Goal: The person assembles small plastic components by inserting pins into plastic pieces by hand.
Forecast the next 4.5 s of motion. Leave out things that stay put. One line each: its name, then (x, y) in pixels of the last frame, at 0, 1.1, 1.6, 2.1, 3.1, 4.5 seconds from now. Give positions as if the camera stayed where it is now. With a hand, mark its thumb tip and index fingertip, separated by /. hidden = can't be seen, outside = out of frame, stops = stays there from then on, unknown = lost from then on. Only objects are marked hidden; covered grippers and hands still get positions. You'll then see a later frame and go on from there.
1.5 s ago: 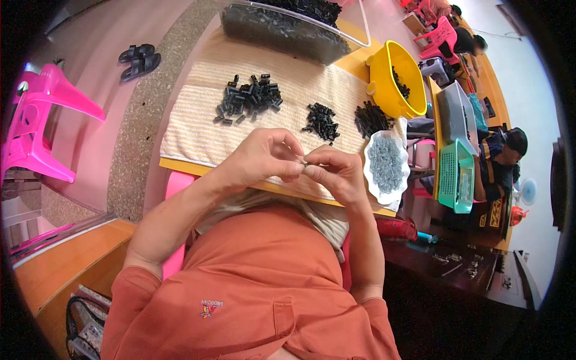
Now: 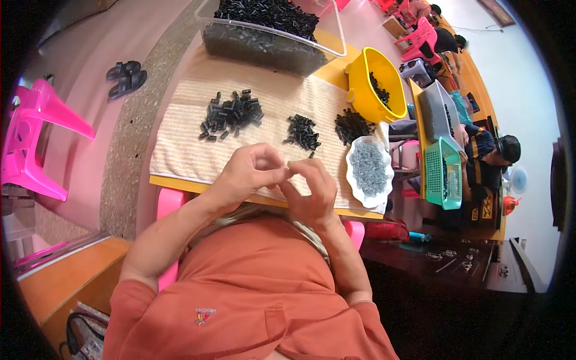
dark plastic housing: hidden hidden (264, 124) (265, 134) (267, 143) (283, 163)
left hand: (285, 175)/(282, 167) (257, 138)/(256, 133) (249, 130)/(249, 124) (260, 137)/(263, 134) (263, 142)/(263, 137) (282, 168)/(283, 163)
right hand: (286, 176)/(293, 163) (262, 127)/(261, 113) (269, 130)/(271, 121) (268, 143)/(270, 136) (296, 151)/(295, 143) (285, 166)/(289, 161)

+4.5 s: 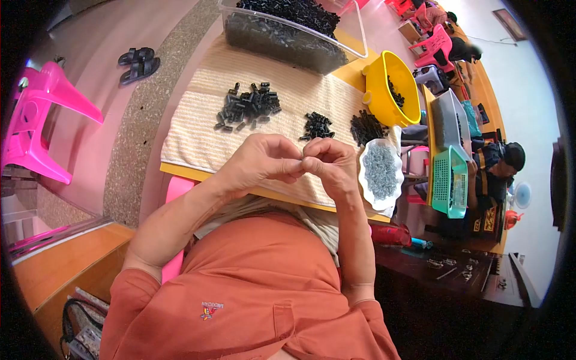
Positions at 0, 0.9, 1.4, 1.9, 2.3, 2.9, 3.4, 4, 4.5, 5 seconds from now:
small black plastic insert: (303, 139) (303, 139) (301, 139) (312, 142) (307, 150) (303, 157) (300, 159) (303, 157) stops
left hand: (300, 164)/(301, 159) (296, 157)/(294, 153) (294, 154)/(291, 150) (294, 153)/(290, 149) (293, 154)/(290, 150) (296, 158)/(292, 155) (294, 157)/(290, 153) (297, 157)/(291, 153) (298, 158)/(293, 154) (298, 162)/(297, 157)
right hand: (303, 162)/(307, 158) (311, 153)/(311, 141) (310, 147)/(310, 143) (312, 148)/(313, 141) (311, 154)/(307, 148) (307, 158)/(302, 153) (300, 166)/(299, 152) (300, 165)/(304, 155) (301, 166)/(303, 157) (305, 164)/(309, 158)

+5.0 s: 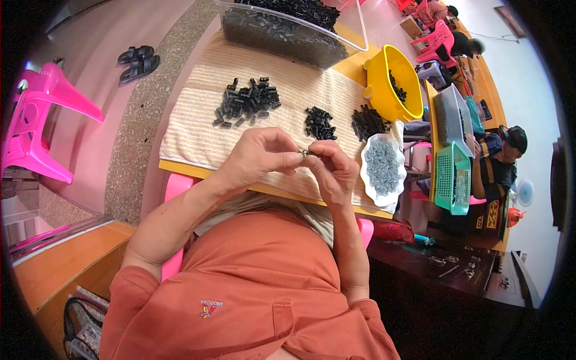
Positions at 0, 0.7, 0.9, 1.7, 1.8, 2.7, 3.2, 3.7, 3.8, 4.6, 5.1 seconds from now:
dark plastic housing: (303, 154) (303, 171) (301, 175) (301, 156) (301, 157) (353, 131) (438, 105) hidden hidden hidden hidden
small black plastic insert: (306, 153) (306, 171) hidden hidden hidden hidden hidden hidden hidden hidden hidden
left hand: (297, 158)/(297, 153) (299, 173)/(296, 158) (298, 177)/(296, 162) (298, 161)/(290, 150) (298, 162)/(290, 151) (300, 157)/(297, 153) (295, 150)/(294, 147) (288, 142)/(286, 140) (287, 142)/(285, 140) (280, 126)/(280, 123) (284, 132)/(285, 126)
right hand: (304, 159)/(308, 153) (304, 179)/(306, 171) (303, 183)/(301, 177) (291, 166)/(306, 149) (292, 165)/(306, 149) (346, 136)/(359, 124) (428, 101)/(439, 97) (308, 117)/(311, 106) (293, 115)/(294, 103) (288, 134)/(294, 121) (289, 147)/(292, 130)

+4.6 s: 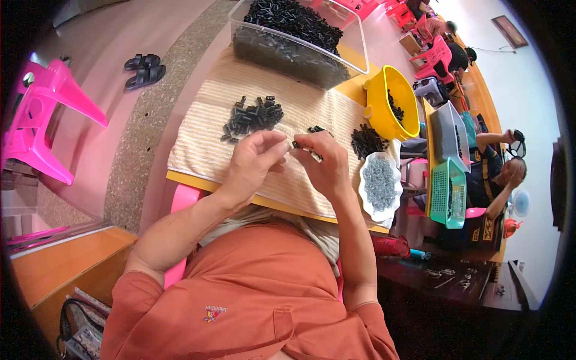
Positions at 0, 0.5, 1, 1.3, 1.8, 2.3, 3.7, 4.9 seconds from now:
dark plastic housing: (295, 144) (296, 152) (298, 153) (300, 152) (301, 157) (302, 159) (304, 180) (306, 182)
left hand: (286, 144)/(286, 141) (289, 150)/(290, 145) (293, 155)/(294, 152) (293, 155)/(293, 151) (296, 159)/(295, 156) (295, 162)/(294, 156) (303, 183)/(302, 174) (303, 187)/(304, 177)
right hand: (292, 153)/(299, 140) (293, 164)/(297, 148) (299, 161)/(304, 152) (299, 164)/(307, 150) (302, 163)/(306, 153) (301, 168)/(305, 157) (310, 188)/(308, 176) (370, 190)/(371, 189)

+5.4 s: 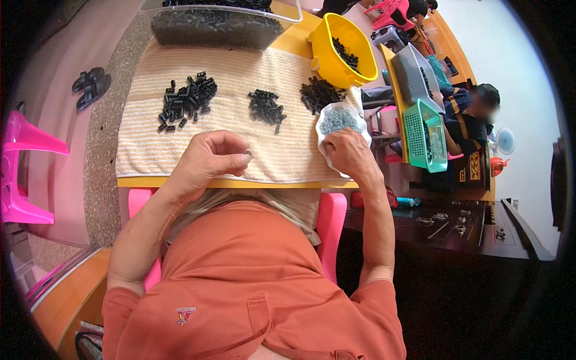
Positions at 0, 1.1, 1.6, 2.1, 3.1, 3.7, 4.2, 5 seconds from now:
dark plastic housing: (248, 154) (251, 155) (254, 160) (255, 165) (255, 173) (252, 162) (247, 152) (250, 156)
small black plastic insert: (277, 130) (277, 130) (277, 130) (277, 130) (277, 130) (275, 128) (271, 136) (254, 155)
left hand: (247, 159)/(247, 150) (246, 156)/(250, 151) (250, 162)/(250, 156) (251, 170)/(252, 163) (252, 180)/(254, 169) (249, 166)/(248, 161) (245, 156)/(244, 151) (246, 160)/(245, 148)
right hand: (329, 144)/(331, 146) (301, 151)/(304, 149) (260, 164)/(261, 161) (258, 170)/(259, 166) (264, 161)/(267, 162) (278, 131)/(283, 128) (276, 139)/(275, 134) (256, 160)/(254, 155)

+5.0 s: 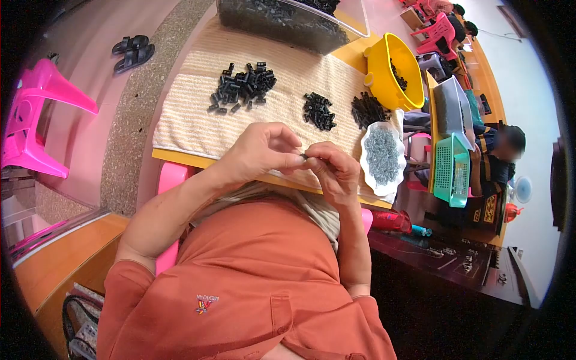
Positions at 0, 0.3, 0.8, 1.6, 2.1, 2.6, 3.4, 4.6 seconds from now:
left hand: (298, 160)/(298, 148) (297, 168)/(298, 150) (294, 167)/(294, 150) (296, 162)/(294, 146) (295, 160)/(292, 146) (296, 157)/(292, 144) (293, 141)/(289, 139) (289, 128)/(292, 129)
right hand: (307, 162)/(307, 157) (307, 166)/(305, 164) (303, 160)/(299, 159) (291, 165)/(305, 148) (291, 161)/(302, 148) (292, 159)/(303, 146) (332, 92)/(337, 77) (295, 138)/(302, 130)

